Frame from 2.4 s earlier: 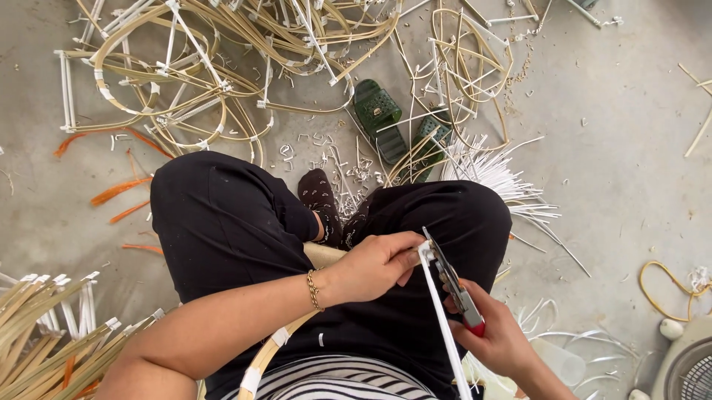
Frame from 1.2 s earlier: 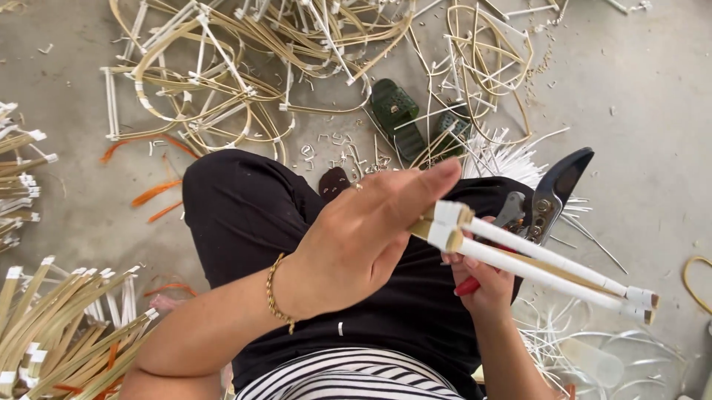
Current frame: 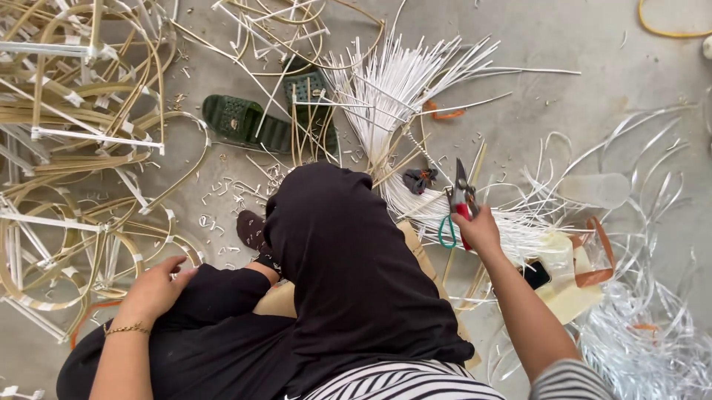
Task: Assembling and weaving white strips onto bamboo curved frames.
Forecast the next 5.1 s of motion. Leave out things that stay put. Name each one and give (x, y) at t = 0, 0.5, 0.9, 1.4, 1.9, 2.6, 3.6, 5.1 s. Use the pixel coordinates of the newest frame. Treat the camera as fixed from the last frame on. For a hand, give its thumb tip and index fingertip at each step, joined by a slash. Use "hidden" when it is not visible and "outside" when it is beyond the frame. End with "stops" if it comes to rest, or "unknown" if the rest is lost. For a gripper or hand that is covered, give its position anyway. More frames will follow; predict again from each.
red-handled pruning shears: (463, 200) (455, 156) stops
double-arch bamboo frame with white bindings: (339, 139) (339, 139) (339, 139) (340, 147) (337, 151) (336, 193) (197, 390) (271, 288)
left hand: (195, 271)/(185, 258) (194, 274)/(185, 264) (192, 277)/(182, 264) (194, 271)/(187, 260) (214, 268)/(205, 248) (210, 172)/(245, 185) (139, 371)/(97, 320) (211, 266)/(208, 272)
right hand: (453, 216)/(473, 210) (407, 167)/(418, 158) (352, 183)/(363, 173) (395, 151)/(396, 149) (370, 179)/(369, 173) (388, 243)/(388, 234) (378, 257)/(366, 249) (367, 234)/(363, 233)

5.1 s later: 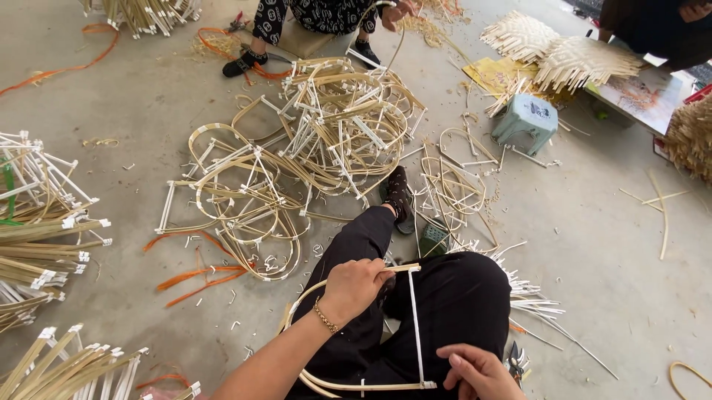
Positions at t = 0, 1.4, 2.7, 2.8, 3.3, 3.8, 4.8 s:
double-arch bamboo frame with white bindings: (354, 330) (335, 300) (345, 301) (343, 299) (356, 301) stops
single-arch bamboo frame: (457, 187) (457, 187) (466, 181) (482, 174) (492, 172) (379, 198) (340, 279)
white binding strip: hidden hidden (461, 164) (480, 162) (504, 146) (437, 198) (432, 265)
left hand: (393, 274)/(376, 276) (355, 247)/(336, 236) (359, 252)/(343, 238) (360, 249)/(344, 236) (391, 212)/(382, 208) (438, 217)/(437, 212) (386, 349)/(388, 306)
right hand: (453, 353)/(442, 354) (462, 254)/(461, 253) (445, 206)/(446, 209) (459, 195)/(459, 197) (473, 245)/(461, 238) (470, 287)/(470, 272) (444, 354)/(452, 343)

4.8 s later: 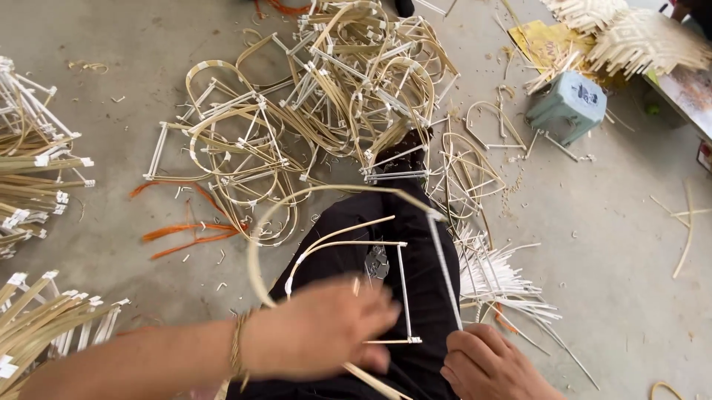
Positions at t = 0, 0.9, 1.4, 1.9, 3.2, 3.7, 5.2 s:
double-arch bamboo frame with white bindings: (347, 278) (347, 278) (347, 278) (347, 278) (302, 284) (308, 289) (303, 319)
single-arch bamboo frame: (339, 272) (408, 245) (270, 239) hidden hidden hidden hidden
white binding strip: (446, 272) hidden hidden hidden (400, 328) (386, 331) (383, 317)
left hand: (379, 363)/(390, 312) (480, 375)/(463, 344) (343, 305)/(330, 296) (214, 218)/(220, 220) (351, 226)/(352, 217) (371, 244)/(376, 228) (388, 310)/(383, 304)
right hand: (439, 372)/(451, 363) (499, 350)/(499, 337) unknown

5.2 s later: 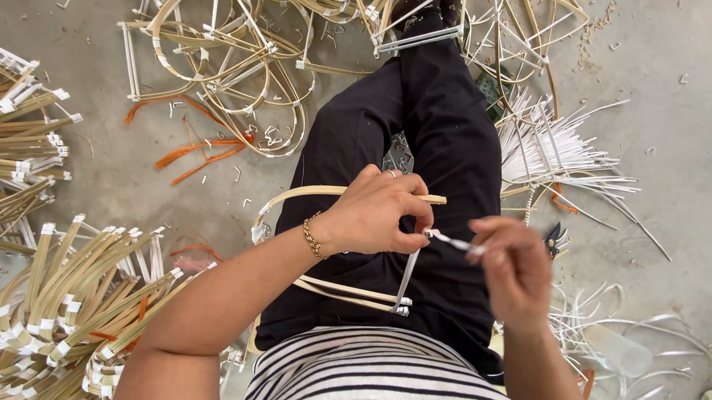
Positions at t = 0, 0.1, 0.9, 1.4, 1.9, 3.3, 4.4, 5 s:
double-arch bamboo frame with white bindings: (334, 247) (334, 246) (336, 245) (331, 245) (342, 240) (351, 245) (356, 244) (346, 244)
left hand: (419, 248)/(414, 240) (421, 247)/(414, 238) (417, 240)/(408, 233) (414, 244)/(404, 234) (420, 232)/(433, 217) (432, 241)/(425, 233) (419, 232)/(419, 222) (414, 234)/(422, 226)
right hand: (484, 252)/(479, 247) (459, 280)/(452, 275) (437, 249)/(435, 234) (421, 248)/(422, 244) (427, 239)/(410, 248) (459, 209)/(449, 228) (401, 183)/(412, 195) (423, 197)/(421, 199)

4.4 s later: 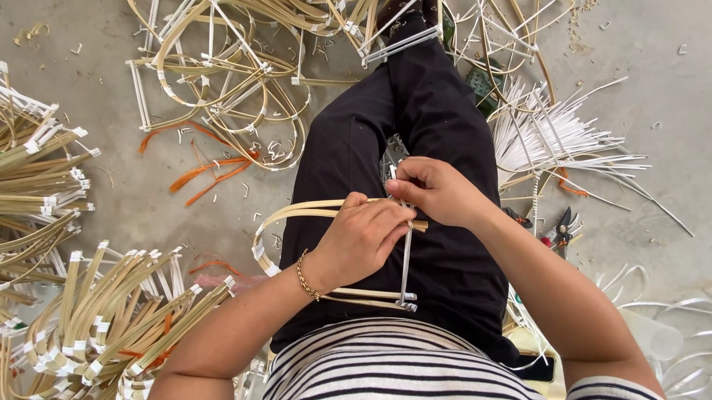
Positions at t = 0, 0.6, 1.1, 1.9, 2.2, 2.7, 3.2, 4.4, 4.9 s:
white binding strip: (408, 244) (405, 245) (401, 264) (398, 255) (402, 251) (403, 251) (409, 240) (399, 238) (406, 243)
left hand: (409, 233)/(408, 223) (405, 235)/(413, 227) (407, 253)/(407, 250) (402, 215)/(401, 212) (406, 221)/(410, 217) (408, 218)/(410, 213) (412, 221)/(413, 219) (392, 200)/(403, 197) (395, 190)/(407, 185)
right hand: (390, 186)/(403, 196) (413, 197)/(413, 200) (413, 192)/(405, 189) (385, 226)/(400, 218) (429, 219)/(428, 221) (461, 216)/(453, 218) (418, 161)/(418, 162) (397, 213)/(409, 194) (399, 198)/(413, 179)

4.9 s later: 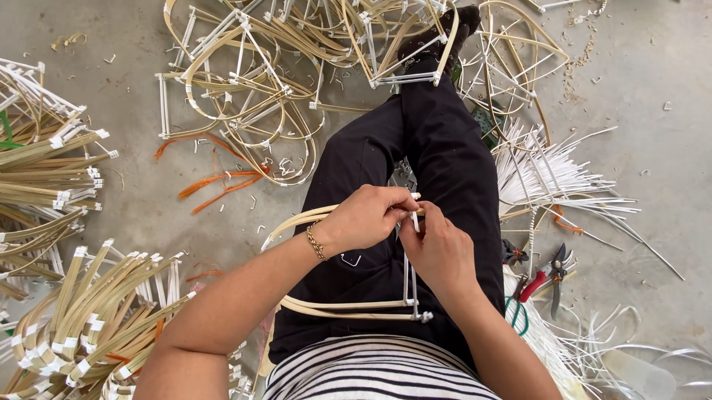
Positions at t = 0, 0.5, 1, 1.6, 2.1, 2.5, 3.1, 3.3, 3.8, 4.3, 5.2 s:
double-arch bamboo frame with white bindings: (339, 261) (339, 261) (335, 265) (336, 258) (344, 246) (346, 230) (361, 231) (358, 235) (356, 242) (352, 246) (351, 227)
left hand: (403, 213)/(414, 209) (413, 219)/(421, 215) (412, 224)/(420, 224) (422, 229)/(413, 225) (419, 220)/(411, 207) (418, 211)/(409, 203) (430, 226)/(423, 219) (431, 229)/(426, 222) (434, 234)/(426, 229) (428, 237)/(420, 231) (422, 244)/(417, 232)
right hand: (406, 221)/(419, 205) (440, 229)/(434, 206) (423, 268)/(426, 258) (413, 265)/(413, 251) (423, 262)/(421, 250) (431, 249)/(433, 233) (435, 199)/(422, 205) (432, 206)/(422, 207) (449, 219)/(446, 217) (450, 224)/(438, 217) (438, 238)/(436, 233)

